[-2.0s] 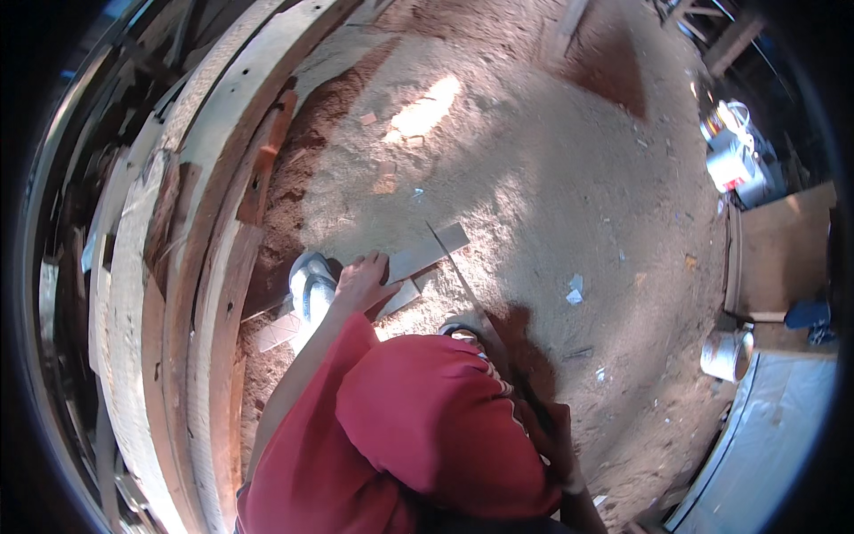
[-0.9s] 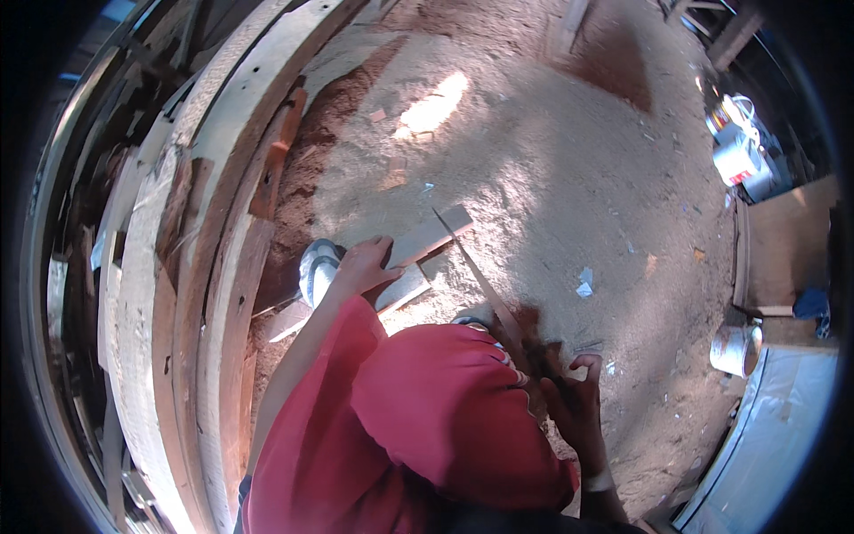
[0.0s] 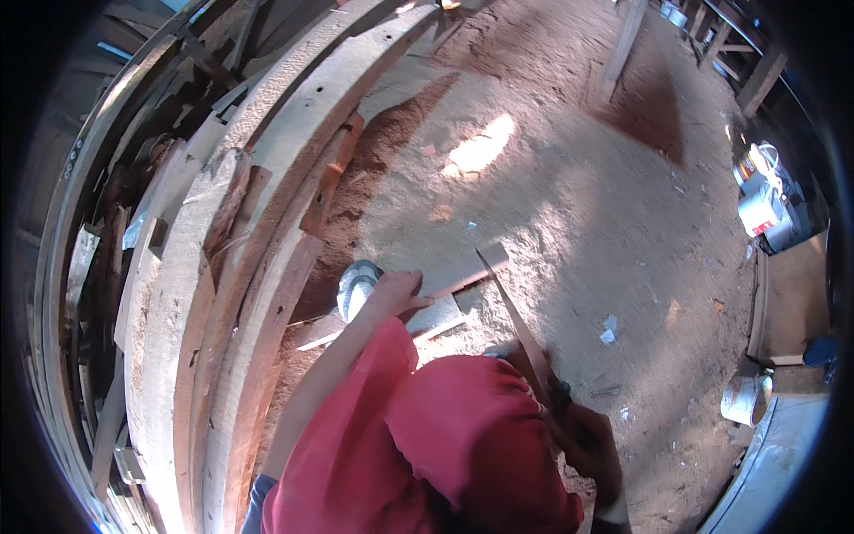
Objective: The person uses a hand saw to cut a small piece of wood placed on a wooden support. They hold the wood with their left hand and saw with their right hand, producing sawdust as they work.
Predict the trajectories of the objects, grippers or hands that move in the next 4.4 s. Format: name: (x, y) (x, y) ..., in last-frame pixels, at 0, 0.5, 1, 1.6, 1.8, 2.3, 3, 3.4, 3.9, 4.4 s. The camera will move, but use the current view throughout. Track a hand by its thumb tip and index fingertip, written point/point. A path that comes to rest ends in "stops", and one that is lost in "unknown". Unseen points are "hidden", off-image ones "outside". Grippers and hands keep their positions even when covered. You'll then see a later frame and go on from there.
hand saw with black handle: (531, 350) (530, 349) (545, 368) (540, 355) (536, 350) (544, 365) (535, 360) (532, 352) (537, 361) (530, 349)
narrow wooden plank: (416, 291) (418, 292) (416, 288) (421, 295) (415, 298) (420, 301) (417, 301) (406, 306) (408, 321) (409, 307)
left hand: (432, 302)/(414, 286) (433, 306)/(413, 287) (425, 301)/(406, 285) (434, 309)/(416, 291) (430, 309)/(413, 294) (433, 312)/(416, 289) (437, 314)/(418, 295) (439, 314)/(423, 296) (443, 326)/(425, 305) (437, 313)/(417, 297)
right hand: (548, 421)/(564, 430) (533, 424)/(547, 428) (549, 430)/(565, 437) (550, 422)/(561, 423) (553, 417)/(561, 419) (561, 442)/(575, 446) (560, 433)/(583, 431) (568, 431)/(589, 434) (571, 438)/(591, 442) (558, 428)/(580, 432)

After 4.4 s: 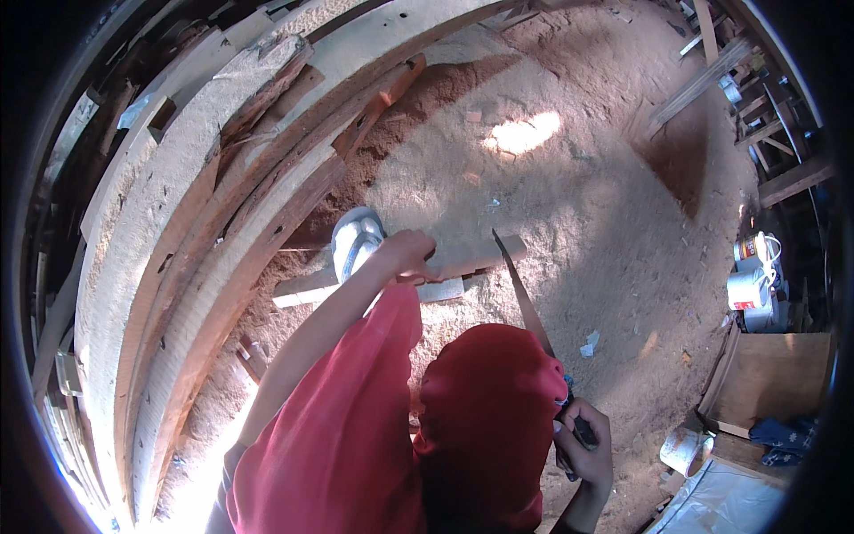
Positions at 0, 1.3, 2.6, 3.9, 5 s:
hand saw with black handle: (540, 340) (538, 349) (542, 338) (549, 351) (564, 354)
left hand: (439, 279)/(421, 256) (445, 287)/(438, 259) (441, 286)/(447, 245) stops
right hand: (550, 425)/(570, 433) (546, 428)/(564, 437) (550, 408)/(568, 417) (558, 433)/(585, 441) (605, 437)/(614, 443)

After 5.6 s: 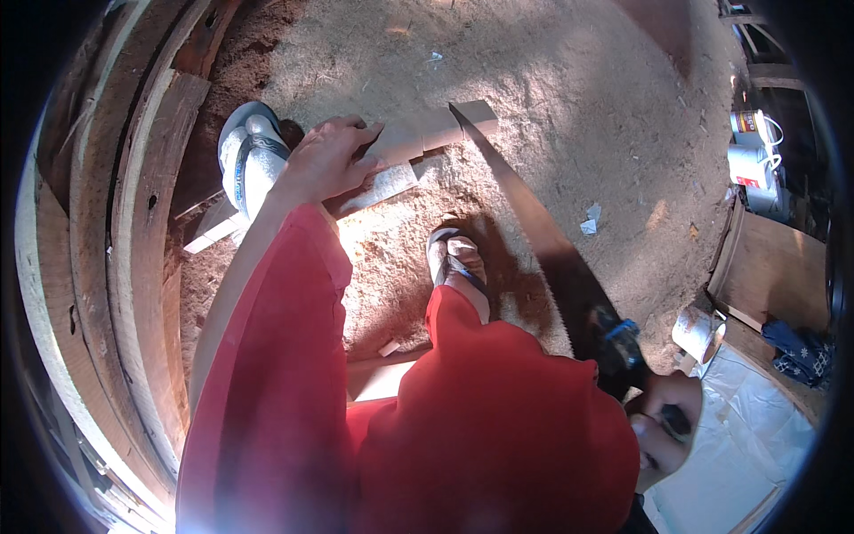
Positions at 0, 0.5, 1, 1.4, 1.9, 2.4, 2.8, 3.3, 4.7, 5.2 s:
hand saw with black handle: (566, 274) (552, 260) (554, 263) (558, 269) (547, 233) (536, 250) (537, 247) (557, 240) (551, 292) (557, 258)
left hand: (378, 162)/(378, 124) (380, 164)/(383, 128) (369, 163)/(371, 126) (377, 164)/(378, 126) (375, 164)/(377, 128) (377, 166)/(368, 135) (369, 167)/(359, 134) (377, 159)/(368, 129) (376, 173)/(366, 138) (379, 164)/(364, 138)
right hand: (622, 419)/(645, 433) (552, 386)/(576, 365) (560, 390)/(589, 392) (565, 397)/(584, 392) (556, 338)/(566, 346) (539, 345)/(551, 349) (538, 360)/(546, 359) (554, 336)/(559, 329) (551, 401)/(557, 396) (557, 373)/(561, 377)

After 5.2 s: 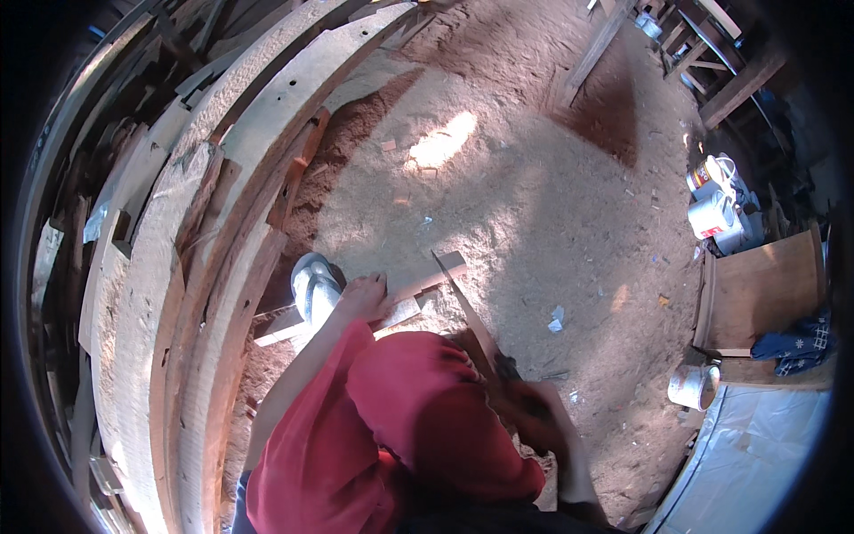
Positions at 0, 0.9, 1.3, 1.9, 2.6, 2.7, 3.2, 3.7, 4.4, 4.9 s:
right hand: (494, 404)/(503, 411) (487, 401)/(500, 408) (496, 400)/(511, 408) (519, 383)/(529, 381) (521, 402)/(527, 423) (513, 390)/(519, 410) (532, 414)/(536, 429) (505, 394)/(508, 411) (498, 389)/(502, 405) (497, 403)/(500, 414)

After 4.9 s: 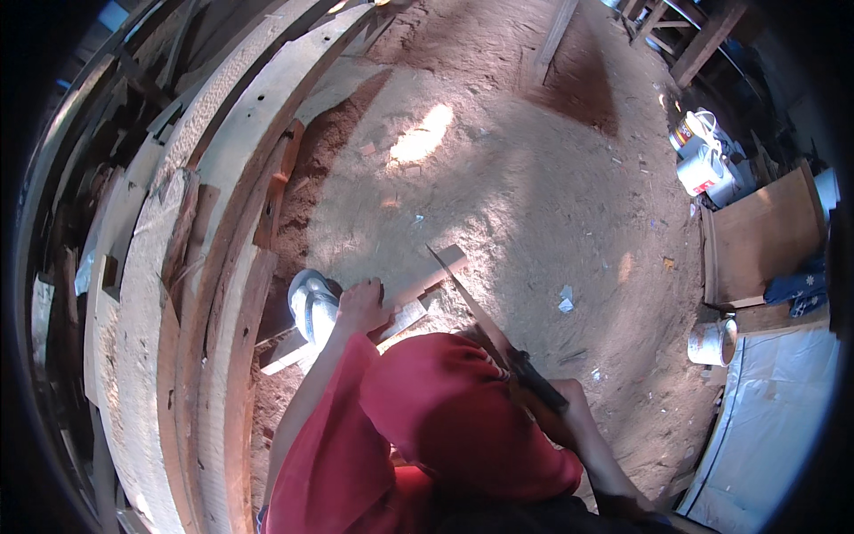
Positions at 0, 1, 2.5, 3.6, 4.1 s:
hand saw with black handle: (494, 334) (496, 341) (516, 357) (496, 326) (512, 351)
right hand: (523, 394)/(528, 404) (520, 389)/(516, 362) (553, 415)/(555, 418) (528, 370)/(532, 382) (543, 397)/(542, 396)

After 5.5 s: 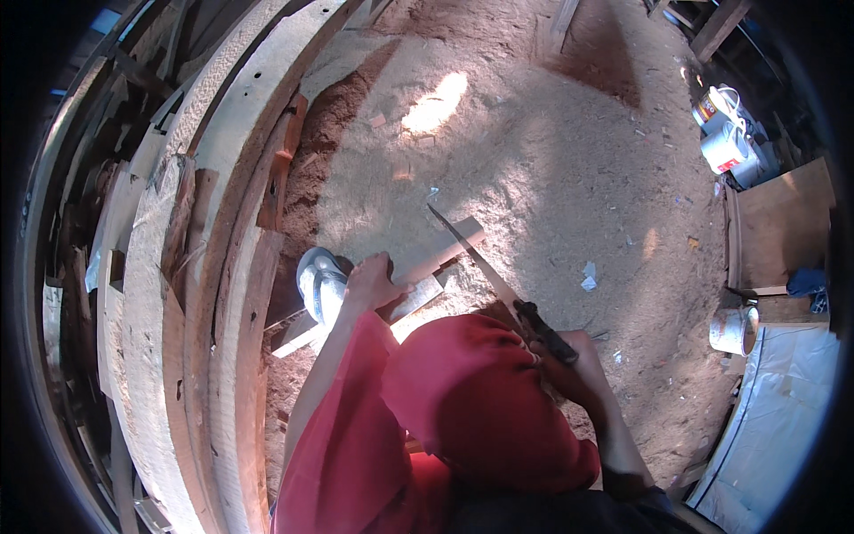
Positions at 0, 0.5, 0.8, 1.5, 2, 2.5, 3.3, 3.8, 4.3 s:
hand saw with black handle: (507, 295) (516, 305) (533, 327) (533, 327) (537, 331) (537, 344) (518, 301) (512, 303) (520, 315)
right hand: (538, 350)/(546, 362) (549, 360)/(556, 375) (573, 394)/(576, 403) (570, 390)/(577, 401) (562, 387)/(568, 394) (557, 401)/(559, 401) (540, 361)/(543, 357) (536, 360)/(540, 366) (546, 370)/(550, 375)

